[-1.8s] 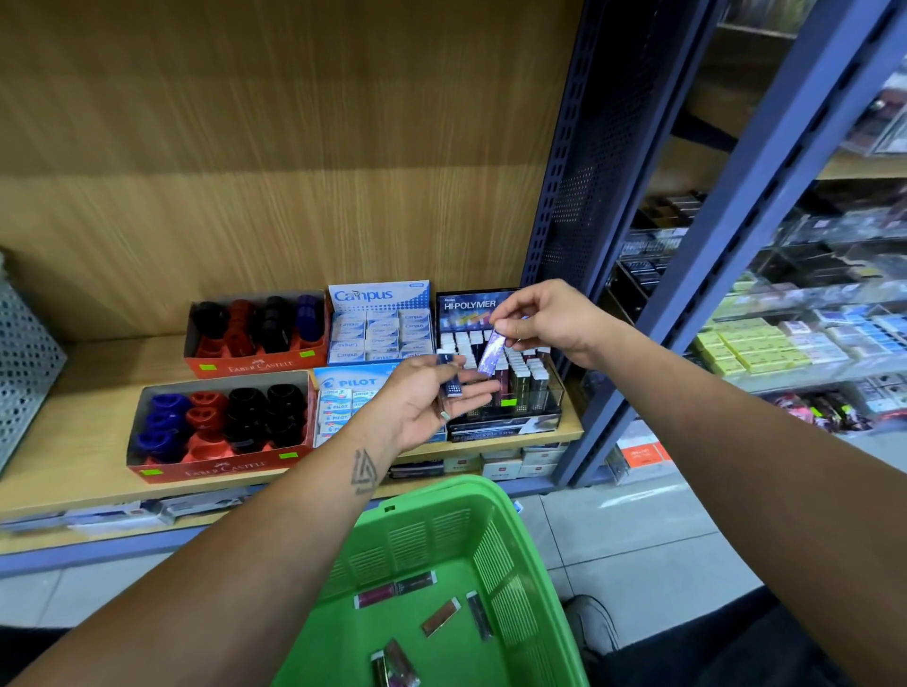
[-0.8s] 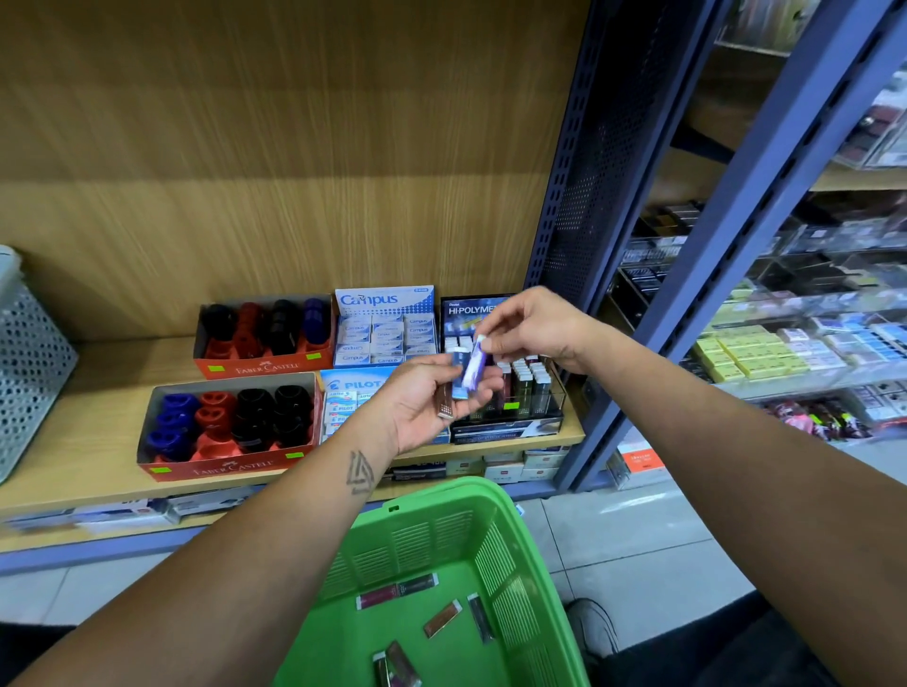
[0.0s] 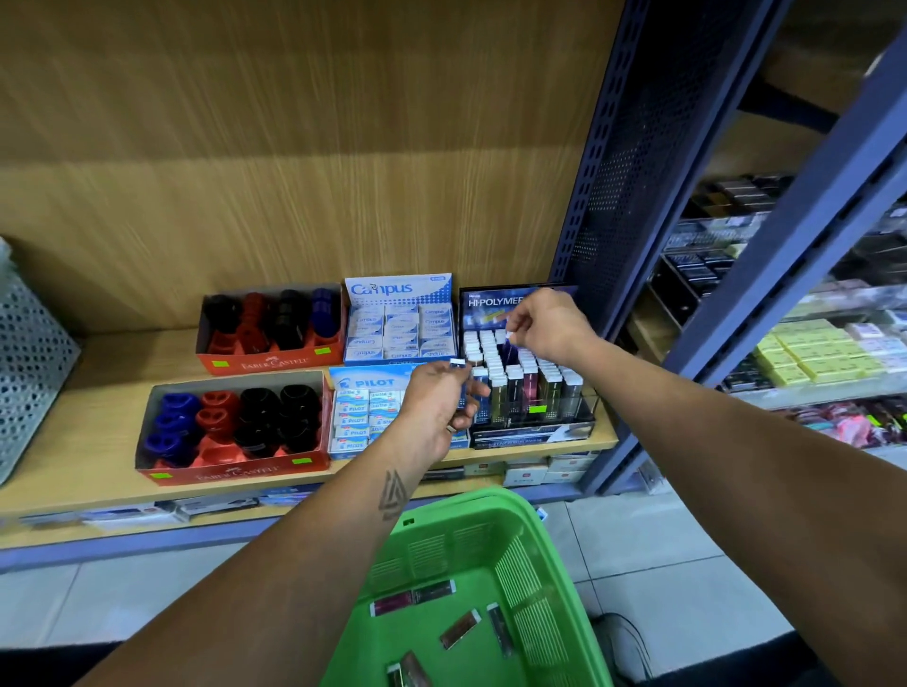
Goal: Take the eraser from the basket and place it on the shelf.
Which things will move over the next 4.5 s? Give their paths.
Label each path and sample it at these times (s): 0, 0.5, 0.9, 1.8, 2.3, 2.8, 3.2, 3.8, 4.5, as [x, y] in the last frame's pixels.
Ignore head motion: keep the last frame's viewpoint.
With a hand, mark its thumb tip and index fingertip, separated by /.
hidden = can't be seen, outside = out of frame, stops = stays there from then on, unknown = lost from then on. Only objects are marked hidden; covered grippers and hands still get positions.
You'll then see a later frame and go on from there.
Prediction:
blue eraser: [462, 384] [469, 380] [493, 368] [504, 352] hidden hidden hidden hidden hidden
bronze eraser: [452, 422] [457, 420] [467, 410] [452, 404] [494, 336] [547, 354] [559, 314] [582, 352] [582, 355]
left hand: [464, 374]/[462, 373] [467, 387]/[471, 374] [488, 363]/[493, 362] [442, 346]/[479, 373] [445, 337]/[468, 352] [468, 399]/[477, 394] [481, 406]/[487, 397] [475, 412]/[486, 402] [472, 412]/[483, 405]
right hand: [514, 341]/[510, 339] [507, 317]/[506, 317] [496, 347]/[494, 340] [502, 349]/[499, 343] [512, 330]/[516, 325] [560, 328]/[560, 332] [569, 297]/[568, 300] [593, 329]/[583, 332] [600, 329]/[585, 332]

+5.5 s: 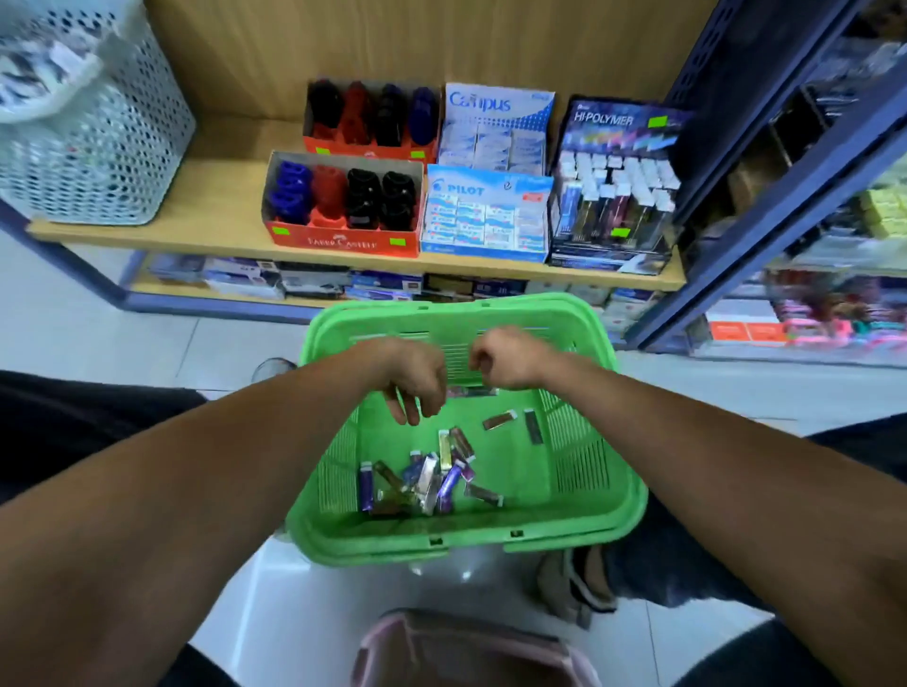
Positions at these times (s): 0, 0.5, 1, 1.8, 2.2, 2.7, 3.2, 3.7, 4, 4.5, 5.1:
violet-blue eraser: [448, 483] hidden hidden [422, 437] [421, 423] [387, 401] stops
left hand: [431, 413]/[434, 408] [411, 488]/[392, 452] [419, 464]/[406, 431] [421, 462]/[420, 437] [413, 443]/[405, 437] [411, 412]/[407, 419] [428, 430]/[412, 430] [438, 414]/[442, 418] [434, 405]/[435, 403] [434, 417]/[441, 403] [435, 430]/[440, 415]
right hand: [488, 376]/[473, 368] [436, 493]/[461, 427] [429, 455]/[428, 422] [438, 457]/[413, 428] [431, 448]/[425, 439] [404, 472]/[425, 394] [440, 447]/[452, 400] [434, 434]/[427, 422] [424, 438]/[417, 408] [423, 394]/[432, 386] [479, 461]/[461, 403]

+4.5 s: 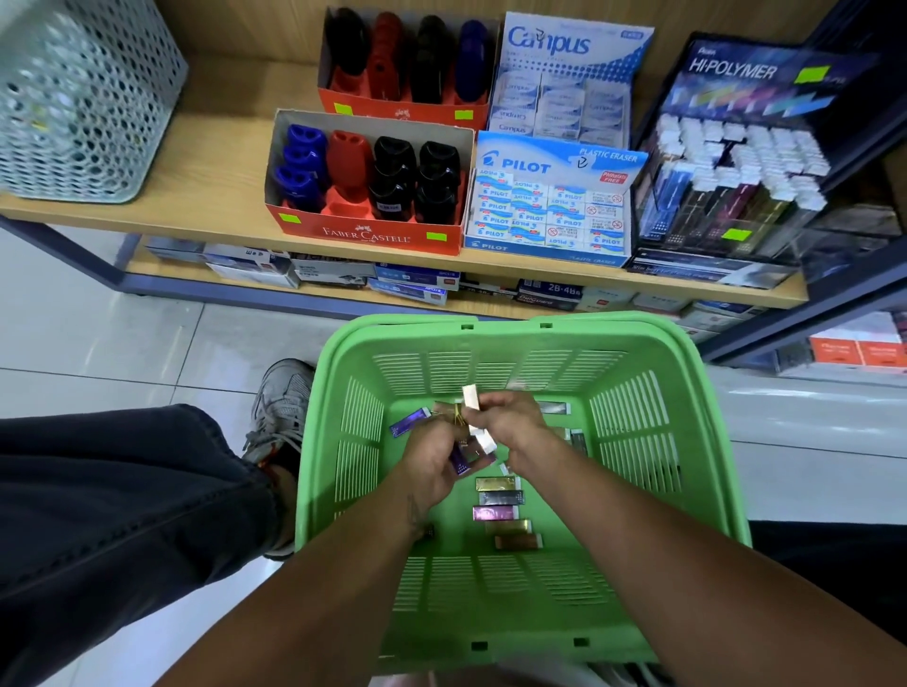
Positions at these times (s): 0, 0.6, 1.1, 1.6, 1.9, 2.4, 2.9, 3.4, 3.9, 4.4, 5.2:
rose-gold eraser: hidden hidden hidden hidden hidden [543, 372] [701, 231] [880, 143] [825, 184] hidden hidden
rose-gold eraser: hidden hidden hidden hidden hidden hidden [653, 231] [730, 198] [755, 200] [796, 132] [836, 159]
pink eraser: hidden hidden hidden hidden hidden hidden hidden hidden hidden [738, 221] [713, 222]
gold eraser: hidden hidden hidden hidden hidden hidden hidden hidden hidden [718, 154] [686, 183]
bronze eraser: hidden hidden hidden hidden hidden hidden hidden hidden hidden [700, 158] [668, 186]
purple eraser: hidden hidden hidden hidden hidden [473, 424] [564, 277] [612, 265] [661, 254] [705, 243] [674, 256]
left hand: [471, 442]/[480, 424] [471, 453]/[476, 434] [464, 458]/[469, 457] [491, 441]/[478, 449] [495, 445]/[487, 452] [526, 391]/[518, 397] [653, 239]/[620, 239] [718, 205]/[709, 211] [739, 210]/[731, 210] [784, 171]/[763, 184] [745, 206]/[724, 217]
right hand: [460, 415]/[470, 405] [521, 492]/[501, 419] [540, 457]/[521, 441] [560, 455]/[542, 419] [541, 448]/[531, 435] [537, 407]/[530, 385] [706, 206]/[686, 212] [906, 145]/outside [855, 174]/[840, 166] [803, 122]/[813, 115] [904, 149]/[863, 151]

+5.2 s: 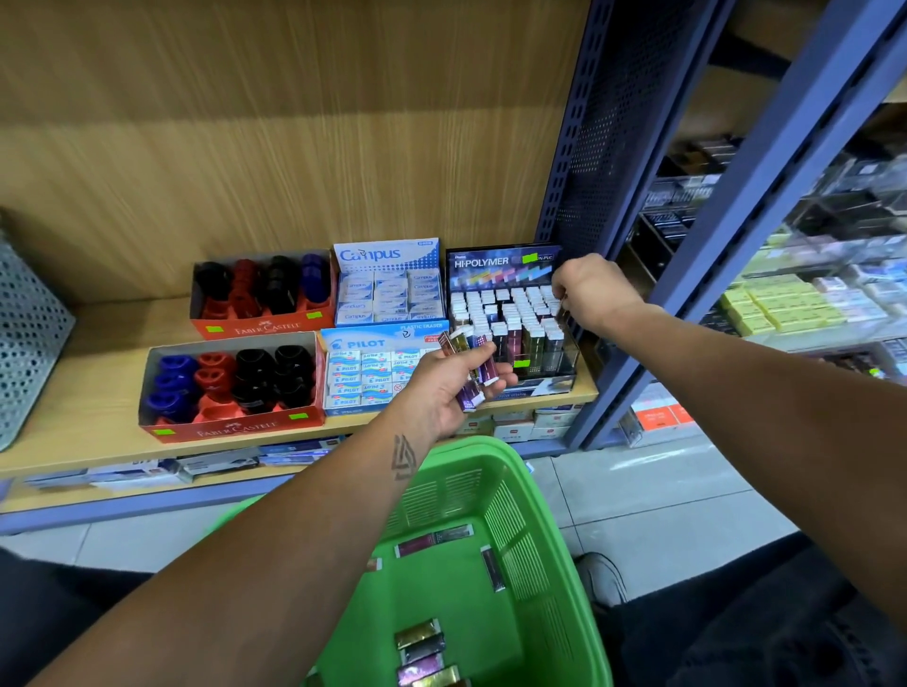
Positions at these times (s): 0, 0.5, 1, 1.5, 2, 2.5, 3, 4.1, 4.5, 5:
pink eraser: [486, 365] [490, 369] [495, 352] [523, 327] [515, 332] hidden hidden hidden hidden hidden
blue eraser: hidden hidden [476, 351] [457, 355] [459, 360] [468, 354] [488, 320] [464, 342] stops
gold eraser: [459, 344] [461, 351] [456, 345] [439, 350] [440, 353] [449, 357] hidden [424, 387] stops
bronze eraser: [448, 348] [453, 354] [443, 347] [425, 353] [428, 356] [432, 359] [400, 355] stops
purple eraser: [469, 394] [468, 400] [464, 396] [450, 399] [447, 406] [448, 405] [424, 404] [418, 408] stops
left hand: [497, 353]/[495, 359] [497, 370]/[493, 372] [495, 369]/[493, 364] [473, 368]/[475, 366] [471, 372]/[461, 368] [477, 377]/[476, 369] [440, 369]/[443, 368] [430, 368]/[440, 367] stops
right hand: [591, 293]/[574, 295] [586, 293]/[564, 292] [504, 314]/[507, 315] [533, 325]/[519, 311] [518, 335]/[507, 317] [462, 330]/[466, 333] [488, 309]/[485, 304] [470, 329]/[454, 319] [471, 323]/[464, 320] [463, 333]/[461, 332]

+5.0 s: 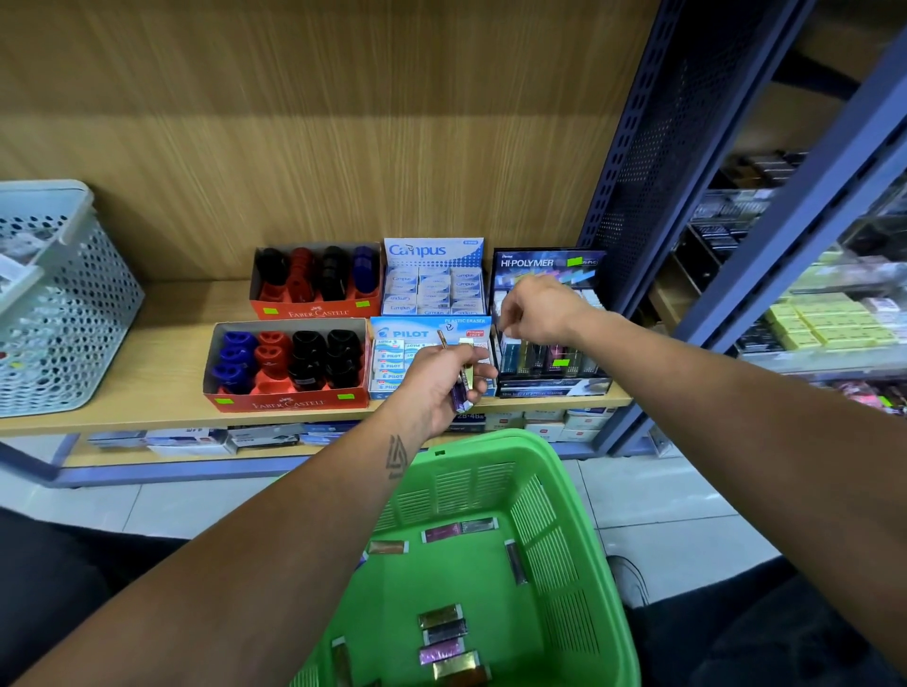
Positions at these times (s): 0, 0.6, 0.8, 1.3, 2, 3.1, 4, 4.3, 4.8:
gold eraser: [468, 375] [471, 371] [484, 364] [553, 315] [560, 284] hidden hidden hidden hidden
bronze eraser: [444, 341] [446, 343] [454, 346] [464, 355] [491, 357] [491, 359] [509, 338] [533, 298] [568, 280]
purple eraser: [459, 397] [464, 397] [469, 396] [469, 399] [482, 384] [473, 391] [498, 365] [528, 328] [522, 332]
left hand: [474, 362]/[484, 362] [478, 368]/[490, 360] [491, 369]/[501, 362] [492, 369]/[497, 370] [488, 336]/[510, 348] [493, 340]/[500, 335] [509, 337]/[522, 325] [538, 299]/[548, 288] [553, 283]/[560, 297]
right hand: [507, 329]/[505, 328] [492, 324]/[493, 318] [482, 327]/[487, 330] [560, 297]/[560, 298] [572, 278]/[569, 278] [515, 317]/[505, 316] [525, 330]/[522, 321] [531, 304]/[541, 293] [550, 280]/[551, 269]

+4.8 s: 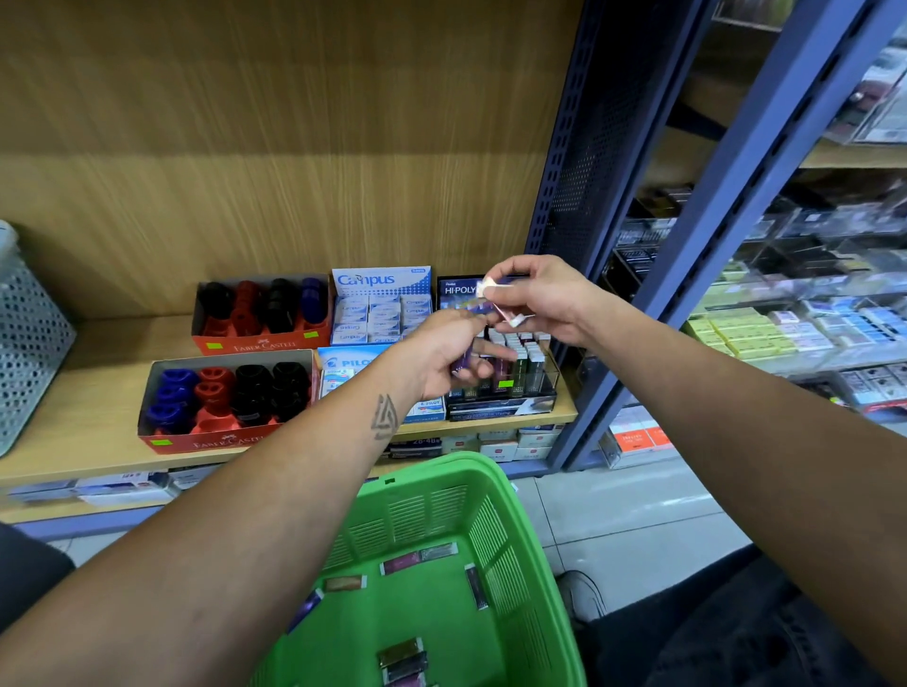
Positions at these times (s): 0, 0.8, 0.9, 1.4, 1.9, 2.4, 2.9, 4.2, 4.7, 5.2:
bronze eraser: [502, 306] [487, 325] [534, 294] [548, 333] [544, 336] [548, 336] [546, 335] [546, 351] hidden hidden
purple eraser: [462, 357] [461, 354] hidden hidden hidden hidden hidden [446, 392] [463, 380] [462, 323]
left hand: [488, 309]/[496, 321] [473, 329]/[482, 332] [468, 334]/[480, 335] [453, 352]/[469, 353] [460, 358]/[474, 362] [464, 363]/[476, 367] [464, 365]/[477, 369] [464, 366]/[472, 372] [472, 358]/[475, 335] [456, 305]/[461, 292]
right hand: [485, 306]/[485, 296] [514, 311]/[508, 306] [548, 285]/[542, 284] [553, 320]/[547, 319] [554, 324]/[532, 322] [567, 317]/[546, 320] [558, 322]/[547, 324] [559, 344]/[550, 344] [478, 333]/[479, 330] [473, 314]/[459, 298]

